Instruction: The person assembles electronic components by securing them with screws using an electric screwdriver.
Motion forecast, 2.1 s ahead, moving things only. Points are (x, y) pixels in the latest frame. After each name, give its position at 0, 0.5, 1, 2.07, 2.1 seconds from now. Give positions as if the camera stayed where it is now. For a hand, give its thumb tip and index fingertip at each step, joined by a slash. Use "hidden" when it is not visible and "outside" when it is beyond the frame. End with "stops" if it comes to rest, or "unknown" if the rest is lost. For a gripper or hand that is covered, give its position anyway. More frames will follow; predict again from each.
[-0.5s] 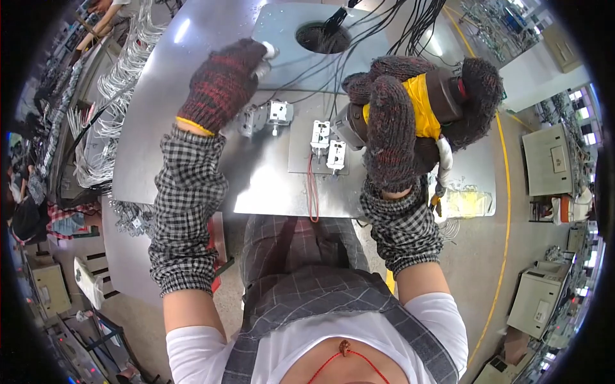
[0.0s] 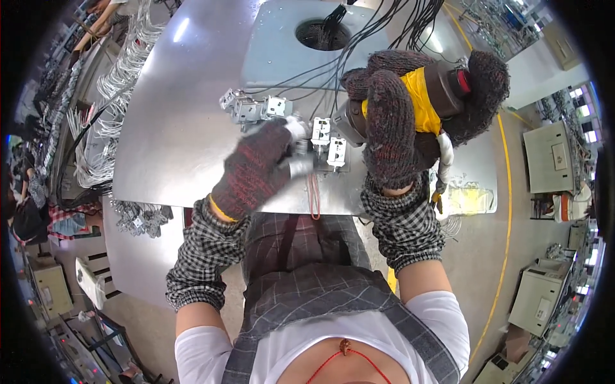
electric screwdriver with yellow tape: (415, 102) (440, 106) (417, 107) (435, 103) (433, 102)
white and metal switch component: (321, 132) (319, 127) (323, 133) (341, 152) (341, 152)
white and metal switch component: (277, 108) (277, 108) (277, 108) (314, 128) (318, 128)
left hand: (306, 171)/(304, 132) (335, 156)/(327, 104) (325, 156)/(320, 117) (326, 150)/(321, 108) (323, 153)/(322, 109)
right hand: (394, 85)/(466, 60) (477, 98)/(527, 76) (431, 91)/(478, 64) (461, 105)/(513, 72) (445, 91)/(511, 69)

